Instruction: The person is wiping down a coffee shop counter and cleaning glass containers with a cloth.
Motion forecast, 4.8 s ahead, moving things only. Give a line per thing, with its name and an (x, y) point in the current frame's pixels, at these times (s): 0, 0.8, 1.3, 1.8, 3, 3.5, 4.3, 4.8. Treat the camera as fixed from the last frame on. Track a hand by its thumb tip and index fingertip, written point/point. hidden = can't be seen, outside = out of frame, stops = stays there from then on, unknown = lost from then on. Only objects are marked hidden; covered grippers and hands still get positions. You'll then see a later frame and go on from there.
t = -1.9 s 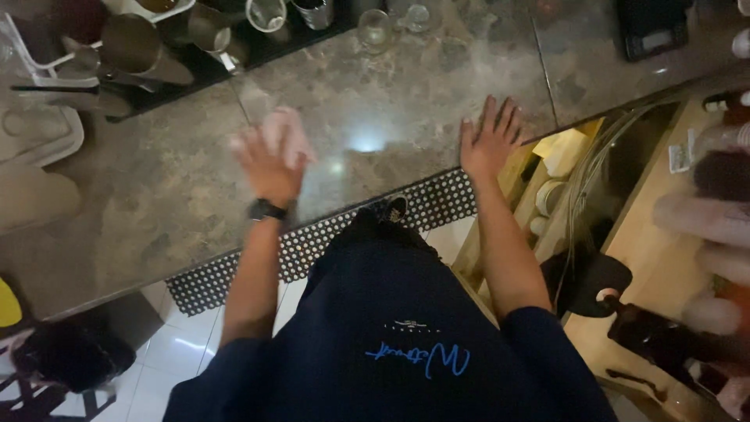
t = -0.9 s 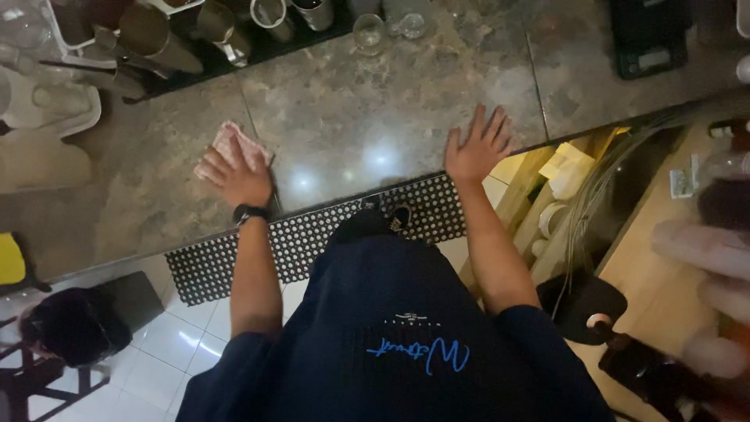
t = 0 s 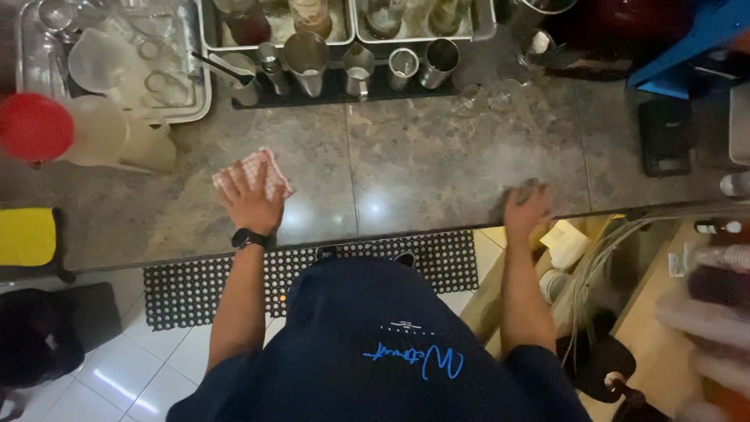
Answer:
red and white checkered cloth: (253, 179) (236, 176) (324, 198) (312, 160) (264, 195) (339, 224) (336, 219) (290, 166)
left hand: (285, 185)/(267, 162) (271, 182)/(252, 157) (342, 214)/(344, 183) (336, 181)/(328, 148) (294, 210)/(288, 181) (354, 242)/(363, 215) (356, 236)/(359, 207) (313, 175)/(303, 149)
right hand: (510, 189)/(529, 178) (389, 204)/(401, 183) (394, 203)/(407, 182) (393, 205)/(407, 184) (396, 206)/(408, 186) (400, 208)/(404, 190) (390, 216)/(401, 199) (449, 206)/(474, 188)

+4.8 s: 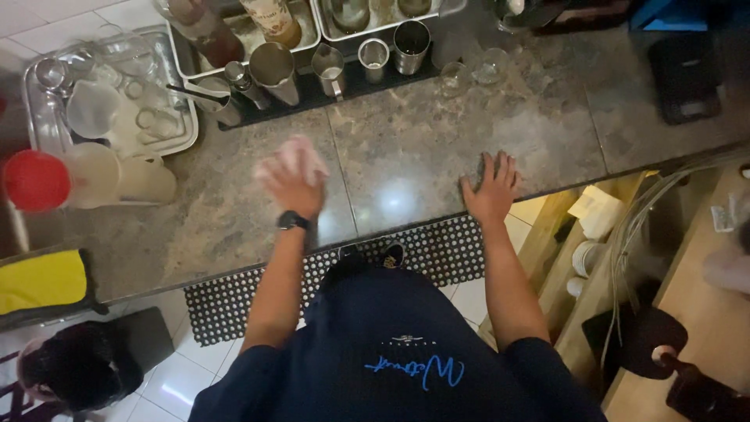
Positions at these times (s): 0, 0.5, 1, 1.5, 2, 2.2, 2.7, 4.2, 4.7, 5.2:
red and white checkered cloth: (292, 166) (323, 184) (384, 174) (329, 143) (368, 174) (361, 173) (373, 167) (406, 142) (353, 157) (406, 183)
left hand: (316, 172)/(300, 147) (344, 194)/(340, 167) (403, 190)/(402, 161) (356, 153)/(340, 128) (385, 202)/(388, 178) (373, 207)/(373, 191) (405, 179)/(391, 157) (417, 184)/(399, 179) (387, 174)/(360, 162) (416, 196)/(400, 180)
right hand: (462, 178)/(485, 154) (459, 181)/(479, 159) (460, 182)/(482, 162) (458, 183)/(480, 166) (458, 185)/(478, 167) (457, 185)/(479, 168) (459, 185)/(480, 170) (459, 191)/(478, 173) (458, 189)/(478, 172) (465, 191)/(481, 177)

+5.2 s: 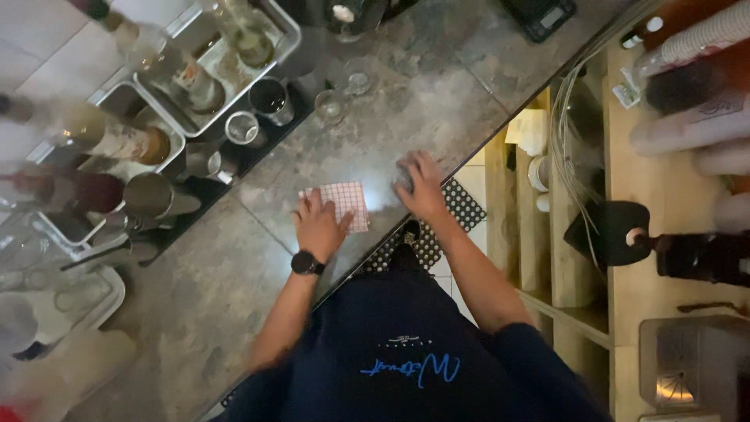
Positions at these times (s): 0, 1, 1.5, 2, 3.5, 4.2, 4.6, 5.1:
red and white checkered cloth: (336, 207) (461, 103) (441, 113) (458, 115) (468, 73) (467, 66) (438, 131) (424, 142)
left hand: (351, 214)/(330, 207) (384, 170)/(367, 151) (385, 168)/(368, 152) (386, 167)/(369, 151) (382, 165)/(365, 149) (385, 165)/(366, 150) (383, 171)/(363, 151) (332, 185)/(315, 164)
right hand: (391, 185)/(398, 165) (450, 133)/(446, 114) (453, 147)/(439, 128) (451, 137)/(446, 120) (457, 92)/(461, 72) (440, 79)/(454, 52) (412, 154)/(421, 114) (398, 165)/(412, 122)

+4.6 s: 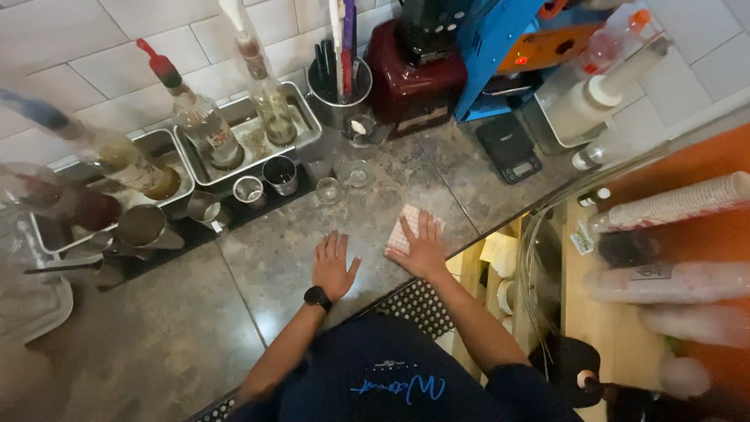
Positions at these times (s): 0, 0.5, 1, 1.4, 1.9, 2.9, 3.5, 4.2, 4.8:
red and white checkered cloth: (416, 232) (402, 239) (389, 231) (384, 223) (355, 276) (415, 237) (399, 262) (427, 224) (458, 203)
left hand: (359, 257)/(345, 235) (307, 262)/(296, 237) (308, 263)/(292, 236) (311, 261)/(296, 236) (311, 263)/(296, 238) (312, 264)/(300, 240) stops
right hand: (389, 248)/(403, 214) (375, 254)/(395, 219) (366, 246)/(381, 217) (360, 237)/(375, 209) (333, 299)/(331, 270) (388, 245)/(408, 221) (376, 271)/(379, 245) (402, 230)/(411, 206) (431, 205)/(447, 188)

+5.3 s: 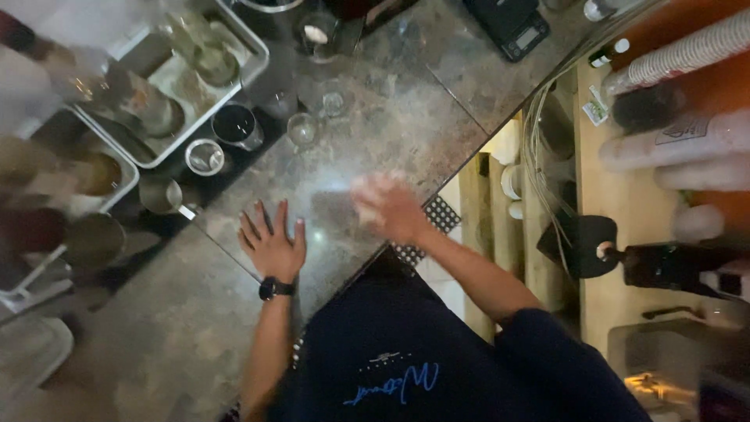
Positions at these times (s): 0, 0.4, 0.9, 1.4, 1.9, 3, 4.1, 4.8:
red and white checkered cloth: (380, 199) (438, 115) (443, 155) (379, 212) (490, 91) (476, 115) (440, 61) outside
left hand: (301, 220)/(283, 201) (301, 220)/(283, 201) (300, 225)/(283, 203) (300, 226)/(280, 204) (304, 224)/(282, 204) (402, 167)/(394, 140) (394, 160)/(389, 138) (391, 164)/(383, 135)
right hand: (362, 217)/(352, 189) (411, 126)/(424, 98) (417, 165)/(424, 138) (360, 229)/(356, 200) (455, 103)/(475, 73) (445, 137)/(460, 100) (418, 80)/(421, 55) outside

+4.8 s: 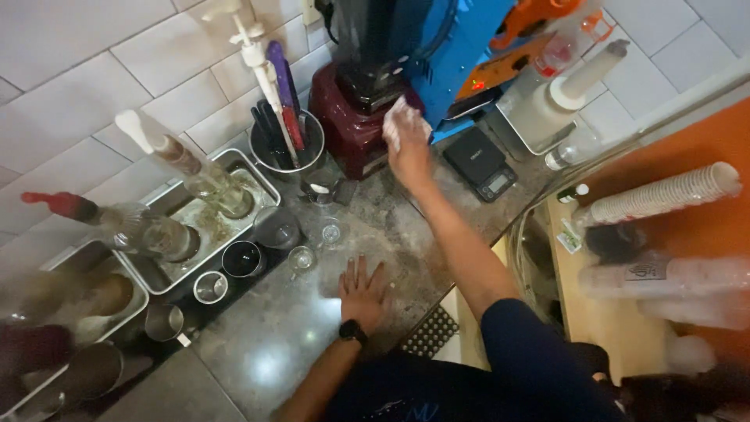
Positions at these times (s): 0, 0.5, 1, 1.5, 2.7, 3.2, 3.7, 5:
red and white checkered cloth: (404, 124) (382, 141) (407, 127) (422, 65) (420, 86) (427, 39) (427, 41) (412, 78)
left hand: (389, 291)/(381, 263) (394, 291)/(377, 264) (390, 291)/(377, 267) (390, 295)/(375, 271) (380, 292)/(373, 277) (390, 81)/(348, 49) (388, 17)/outside (389, 14)/outside
right hand: (390, 136)/(395, 116) (377, 151)/(374, 126) (397, 135)/(401, 115) (427, 67)/(443, 39) (419, 83)/(420, 63) (422, 28)/(426, 27) (432, 18)/(417, 26) (401, 93)/(417, 73)

